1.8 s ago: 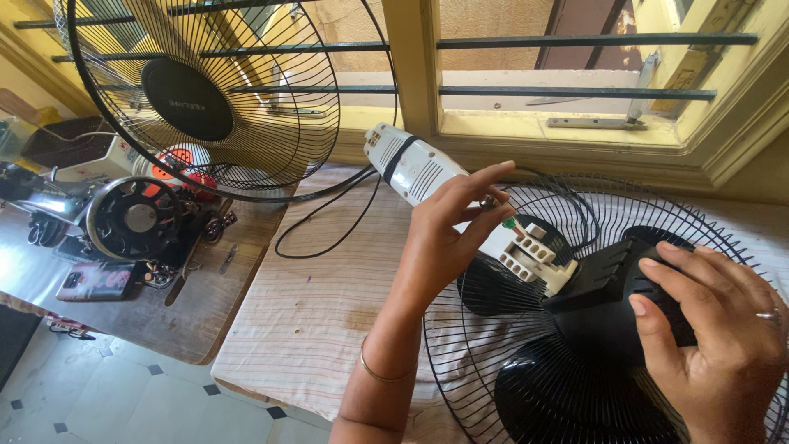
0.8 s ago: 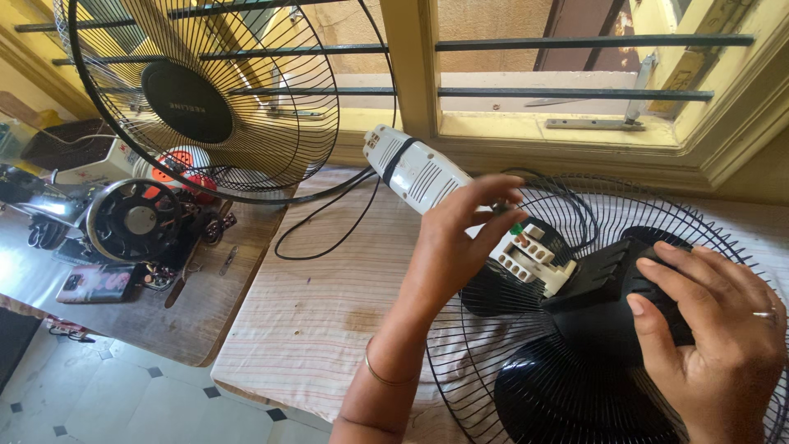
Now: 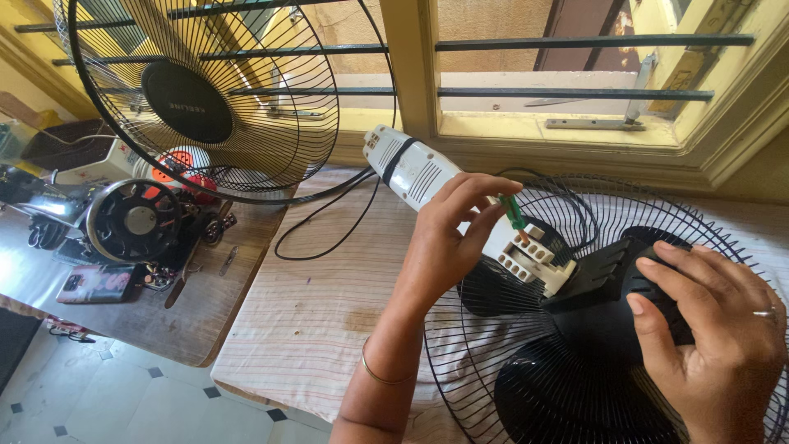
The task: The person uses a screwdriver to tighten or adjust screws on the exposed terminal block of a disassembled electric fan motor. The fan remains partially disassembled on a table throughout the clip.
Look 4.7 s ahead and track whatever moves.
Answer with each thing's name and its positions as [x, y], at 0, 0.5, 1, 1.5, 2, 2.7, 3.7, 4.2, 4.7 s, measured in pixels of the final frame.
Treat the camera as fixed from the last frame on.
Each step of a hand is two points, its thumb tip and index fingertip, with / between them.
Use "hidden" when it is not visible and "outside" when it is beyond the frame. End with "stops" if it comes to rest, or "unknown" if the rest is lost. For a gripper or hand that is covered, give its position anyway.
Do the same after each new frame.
left hand: [504, 210]/[514, 187] [514, 209]/[515, 185] [516, 215]/[520, 189] [497, 213]/[525, 171] [509, 212]/[519, 189] [508, 207]/[525, 177] [518, 219]/[524, 194] [504, 213]/[510, 190] [497, 222]/[519, 189]

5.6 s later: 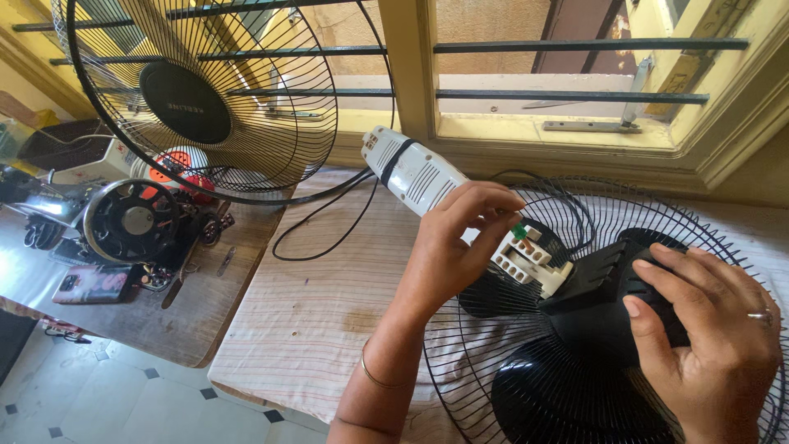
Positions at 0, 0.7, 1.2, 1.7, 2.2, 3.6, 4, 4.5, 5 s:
left hand: [512, 221]/[519, 201] [518, 221]/[524, 198] [523, 222]/[522, 197] [508, 211]/[517, 189] [522, 216]/[505, 200] [520, 218]/[525, 197] [519, 216]/[522, 194] [502, 216]/[523, 192] [501, 209]/[520, 189]

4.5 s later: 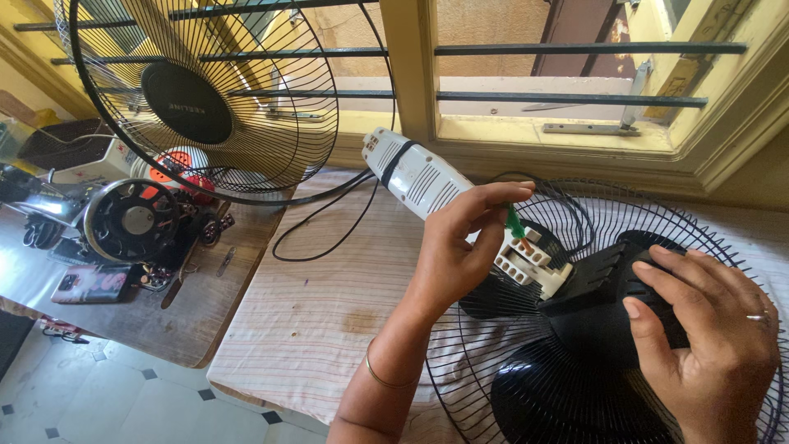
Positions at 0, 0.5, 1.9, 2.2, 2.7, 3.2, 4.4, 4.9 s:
left hand: [503, 215]/[524, 191] [502, 208]/[521, 188] [522, 217]/[522, 201] [512, 212]/[523, 197] [507, 212]/[513, 187] [517, 210]/[510, 196] [517, 213]/[518, 193] [496, 212]/[518, 191]

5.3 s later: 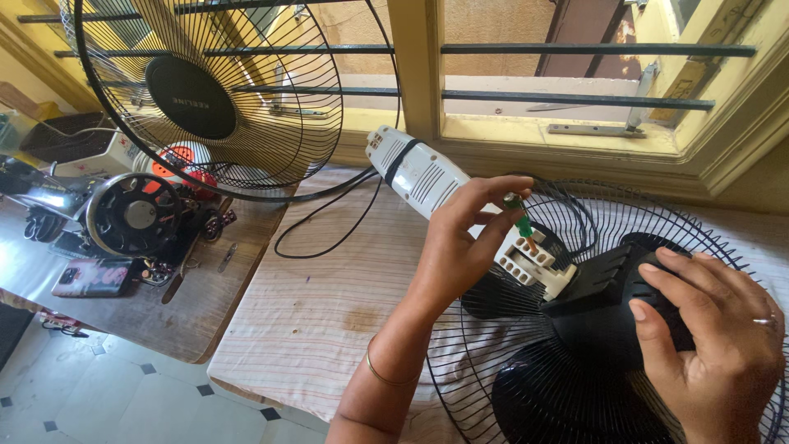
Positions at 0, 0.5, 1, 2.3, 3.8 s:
green-handled screwdriver: [523, 223] [525, 226] [531, 232] [532, 244] [530, 231]
left hand: [518, 213]/[527, 181] [513, 222]/[533, 187] [518, 225]/[541, 192] [534, 245]/[535, 222] [518, 228]/[541, 202]

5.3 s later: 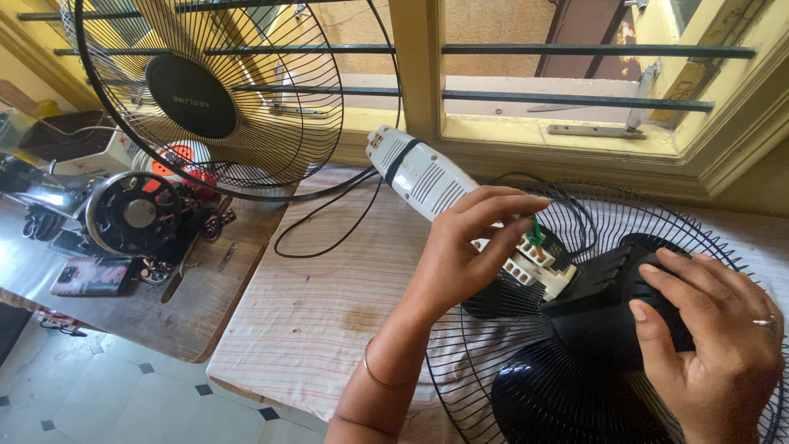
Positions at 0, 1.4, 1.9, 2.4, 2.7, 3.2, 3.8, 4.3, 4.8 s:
green-handled screwdriver: [534, 233] [535, 236] [535, 234] [535, 233] [512, 290] [512, 290] [524, 243] [531, 239] [529, 230]
left hand: [524, 226]/[541, 203] [532, 227]/[545, 202] [535, 228]/[549, 193] [517, 226]/[547, 192] [525, 238]/[562, 212] [480, 285]/[514, 242] [531, 255]/[550, 225] [541, 232]/[553, 205] [528, 229]/[533, 198]

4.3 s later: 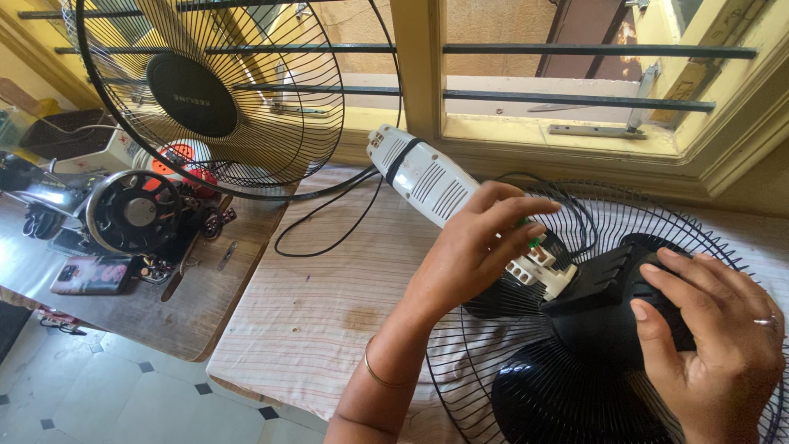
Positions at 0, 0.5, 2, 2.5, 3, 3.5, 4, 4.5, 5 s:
green-handled screwdriver: [531, 239] [529, 230] [519, 229] [490, 239] [490, 250] [497, 257] [496, 250] [496, 245] [499, 252]
left hand: [541, 233]/[554, 205] [528, 229]/[534, 198] [516, 222]/[527, 196] [488, 232]/[495, 213] [499, 261]/[488, 241] [501, 255]/[519, 250] [495, 255]/[503, 239] [509, 250]/[508, 225] [497, 255]/[519, 241]
right hand: [640, 299]/[656, 283] [641, 299]/[657, 281] [659, 297]/[667, 293] stops

